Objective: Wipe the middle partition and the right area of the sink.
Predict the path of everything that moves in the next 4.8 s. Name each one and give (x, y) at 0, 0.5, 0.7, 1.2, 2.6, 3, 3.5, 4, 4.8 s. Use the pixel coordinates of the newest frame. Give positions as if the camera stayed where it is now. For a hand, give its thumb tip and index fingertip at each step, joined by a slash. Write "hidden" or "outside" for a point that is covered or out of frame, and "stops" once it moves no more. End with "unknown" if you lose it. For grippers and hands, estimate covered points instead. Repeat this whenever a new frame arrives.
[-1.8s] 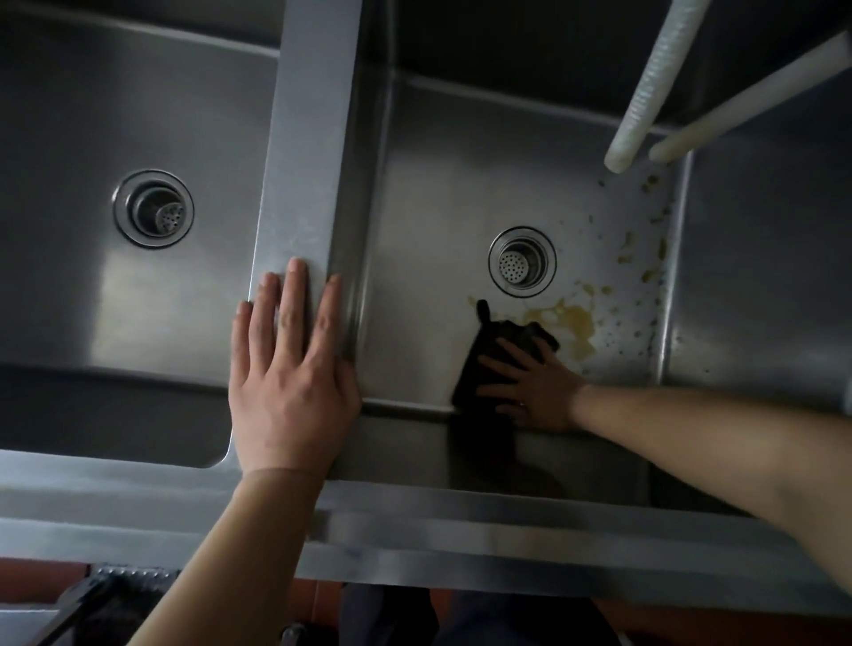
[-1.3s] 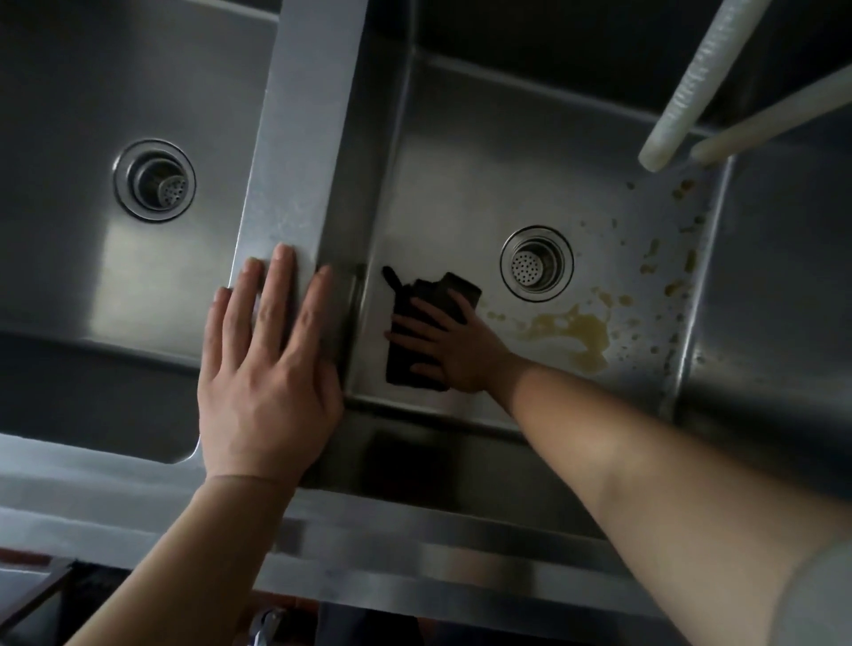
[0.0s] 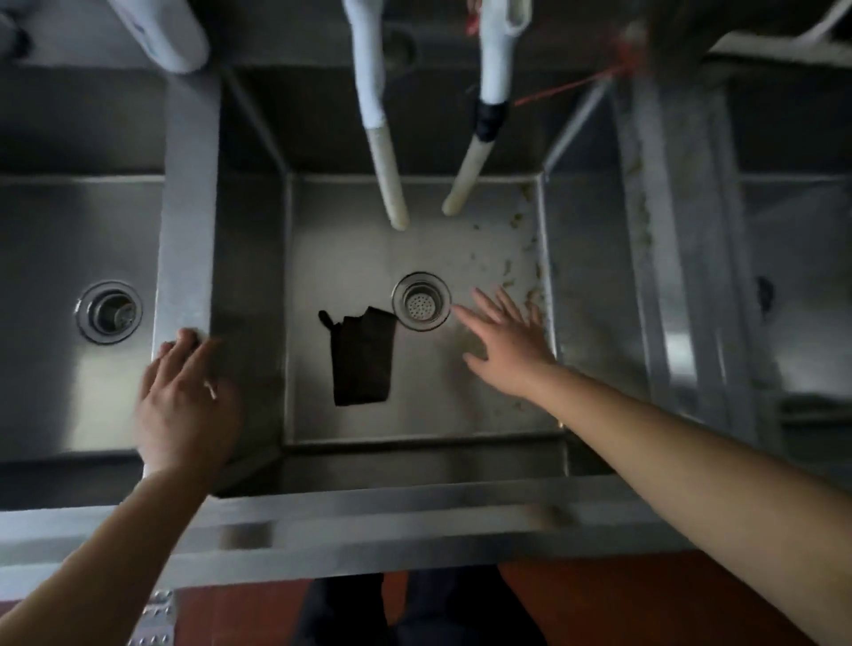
dark cleaning cloth with loop: (362, 357) (365, 341) (363, 345) (445, 241) (514, 310) (513, 303) (505, 264) (517, 389) (454, 366)
left hand: (222, 383)/(216, 342) (388, 375)/(358, 344) (389, 369)/(361, 333) (484, 259)/(458, 233) (507, 336)/(530, 309) (546, 313)/(542, 277) (539, 284)/(543, 253) (529, 431)/(552, 411) (466, 403)/(487, 378)
right hand: (467, 352)/(456, 299) (618, 259)/(668, 186) (618, 274)/(655, 219) (631, 267)/(661, 217) (631, 270)/(658, 222) (631, 269)/(659, 219) (624, 271)/(655, 219) (584, 325)/(606, 284) (524, 437)/(537, 444)

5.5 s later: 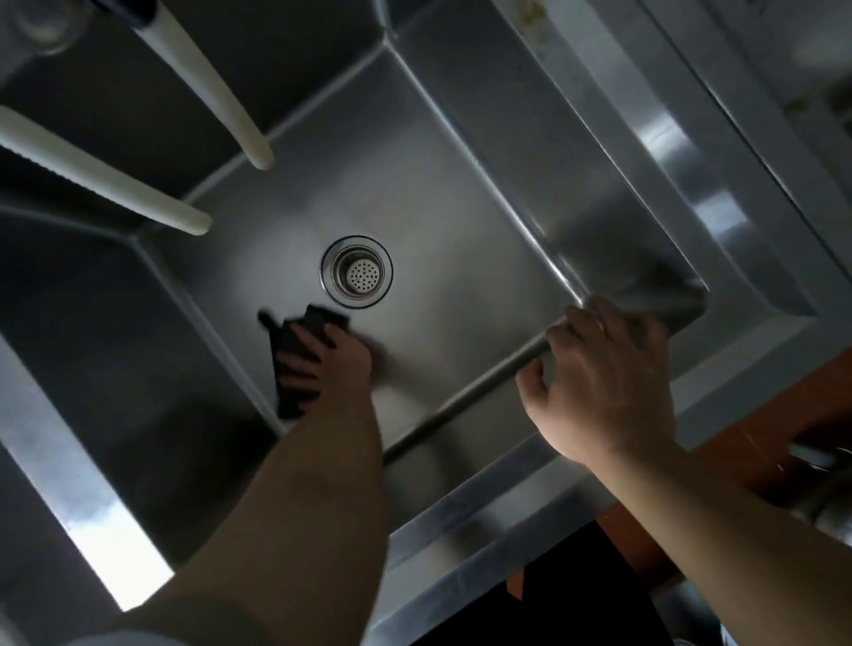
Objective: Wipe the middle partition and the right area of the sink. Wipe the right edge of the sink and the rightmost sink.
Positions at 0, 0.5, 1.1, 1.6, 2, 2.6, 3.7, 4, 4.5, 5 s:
dark cleaning cloth with loop: (305, 354) (426, 348) (426, 356) (435, 357) (713, 290) outside outside outside (587, 26) outside
left hand: (354, 332)/(308, 340) (460, 347)/(438, 341) (428, 356)/(437, 339) (427, 348)/(417, 318) (715, 288)/(749, 216) (717, 346)/(626, 293) (608, 479)/(563, 400) (581, 457)/(556, 401) (561, 271)/(517, 246) (598, 223)/(525, 197)
right hand: (536, 361)/(559, 365) (540, 361)/(561, 363) (541, 360)/(558, 361) (533, 364)/(547, 323) (764, 279)/(661, 251) outside outside outside (571, 84)/outside outside

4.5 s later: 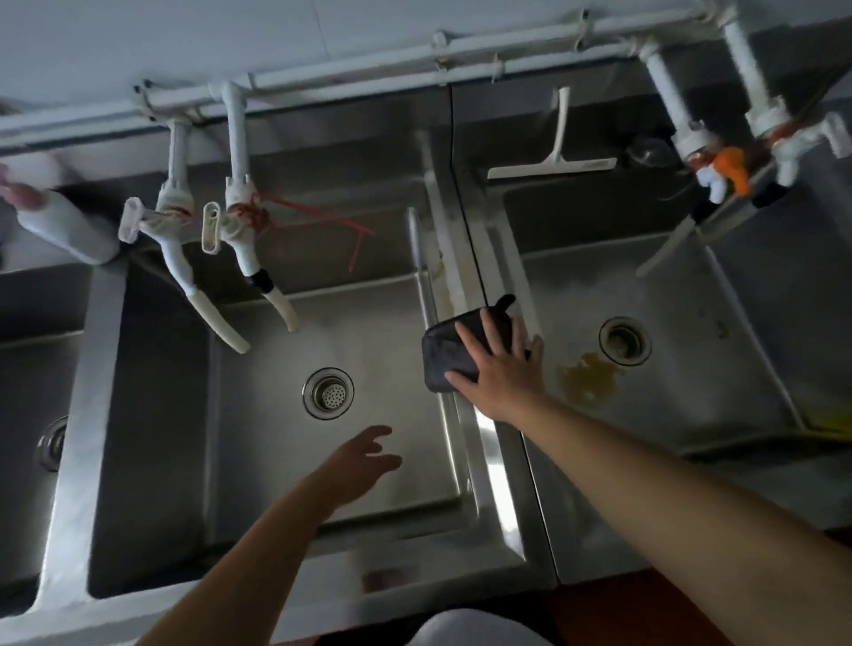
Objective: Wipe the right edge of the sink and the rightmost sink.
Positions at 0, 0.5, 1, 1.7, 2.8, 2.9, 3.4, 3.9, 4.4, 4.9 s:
dark cleaning cloth with loop: (466, 346) (436, 217) (445, 265) (434, 211) (479, 455) (480, 461) (459, 479) (460, 470) (446, 392) (425, 280)
left hand: (403, 459)/(397, 433) (442, 442)/(420, 407) (374, 498)/(363, 471) (374, 524)/(384, 516) (451, 464)/(456, 442) (461, 455)/(463, 444) (451, 440)/(469, 469) (461, 431)/(477, 445) (439, 368)/(476, 362) (422, 263)/(434, 271)
right hand: (447, 368)/(459, 321) (413, 232)/(425, 198) (419, 309)/(436, 251) (408, 251)/(426, 194) (456, 493)/(479, 434) (483, 490)/(494, 438) (482, 394)/(492, 365) (470, 339)/(480, 312) stops

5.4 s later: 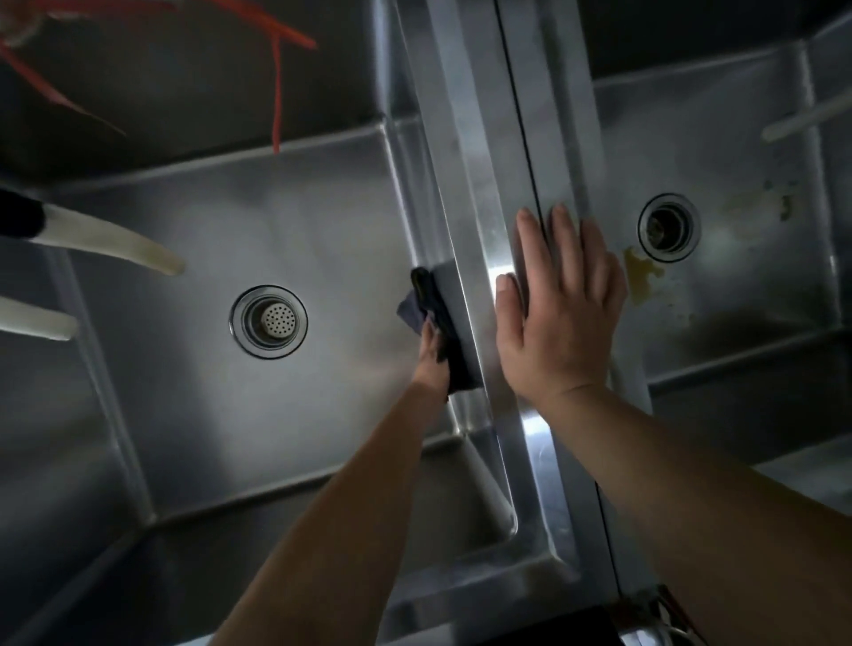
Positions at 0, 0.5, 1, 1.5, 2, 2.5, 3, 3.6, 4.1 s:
dark cleaning cloth with loop: (439, 330) (456, 396) (358, 261) (364, 292) (350, 387) (362, 468) (362, 504) (382, 426) (728, 628)
left hand: (444, 334)/(443, 323) (446, 363)/(469, 391) (368, 302)/(381, 272) (383, 326)/(388, 265) (347, 419)/(392, 376) (379, 454)/(414, 434) (383, 490)/(392, 476) (376, 437)/(389, 395) outside/(722, 528)
right hand: (509, 272)/(533, 214) (511, 272)/(535, 212) (516, 272)/(537, 212) (515, 274)/(536, 214) (514, 274)/(535, 212) (513, 274)/(534, 212) (512, 274)/(535, 212) (508, 281)/(528, 216) (804, 613)/(696, 550)

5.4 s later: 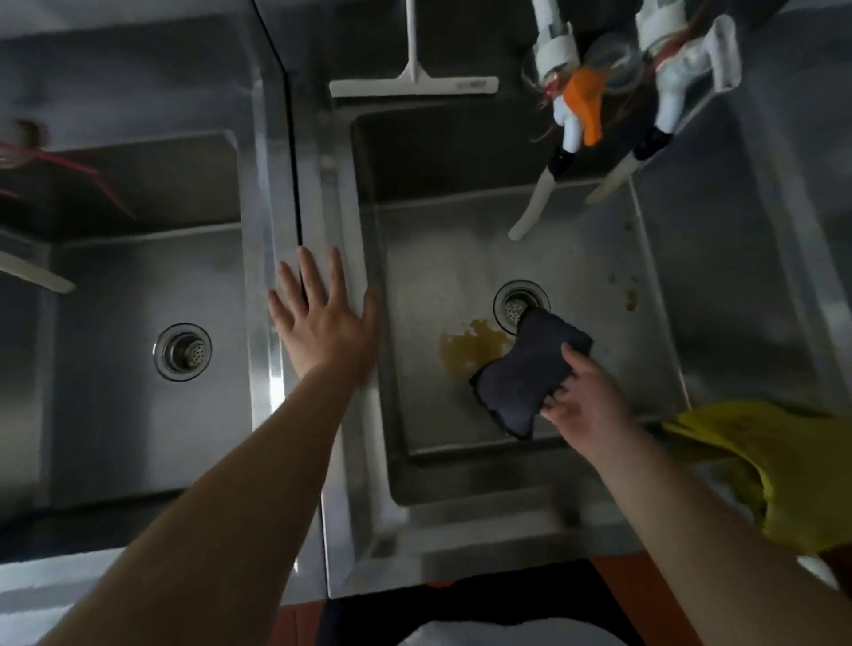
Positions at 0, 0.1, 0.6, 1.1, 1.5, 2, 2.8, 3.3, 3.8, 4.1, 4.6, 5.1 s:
dark cleaning cloth with loop: (530, 372) (539, 329) (431, 275) (421, 228) (422, 350) (441, 395) (431, 395) (490, 335) (479, 344) (469, 402) (529, 376) (433, 404)
left hand: (372, 289)/(329, 247) (373, 286)/(329, 246) (369, 289)/(328, 250) (367, 289)/(328, 251) (368, 290)/(328, 247) (369, 289)/(337, 255) (368, 289)/(345, 263) stops
right hand: (558, 348)/(546, 349) (555, 303)/(550, 301) (418, 295)/(416, 269) (392, 248)/(399, 221) (421, 381)/(405, 355) (424, 435)/(413, 391) (423, 432)/(411, 402) (494, 363)/(472, 345) (454, 374)/(450, 344) (491, 443)/(466, 437) (562, 405)/(507, 408) (439, 442)/(407, 441)

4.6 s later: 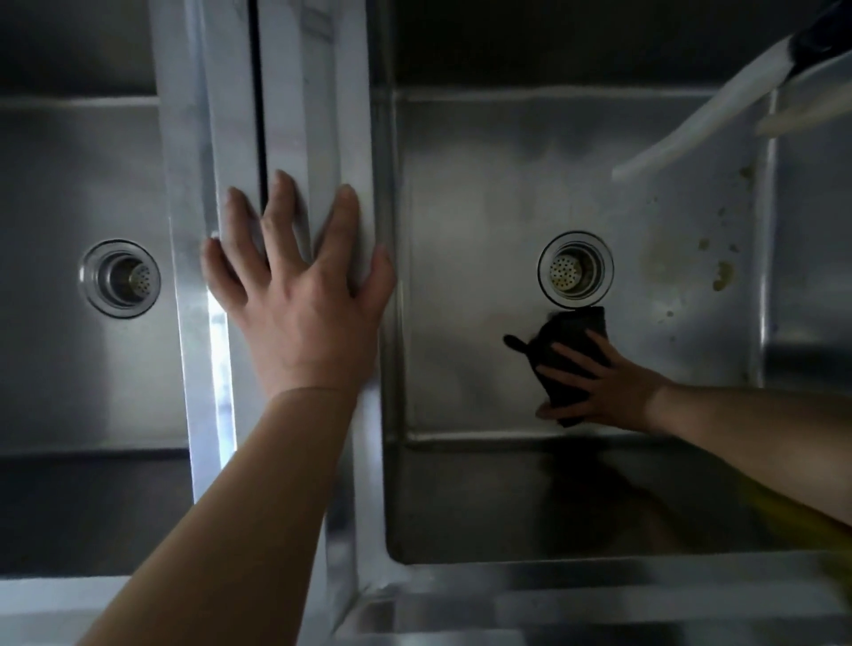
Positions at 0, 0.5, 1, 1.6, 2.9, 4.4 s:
dark cleaning cloth with loop: (570, 362) (444, 381) (434, 390) (465, 278) (681, 252) (728, 122)
left hand: (372, 247)/(337, 193) (374, 247)/(339, 193) (379, 247)/(340, 191) (501, 406)/(497, 349) (668, 286)/(689, 262) (736, 159)/(742, 113)
right hand: (604, 402)/(536, 399) (446, 429)/(407, 423) (456, 434)/(426, 410) (485, 303)/(467, 256) outside outside

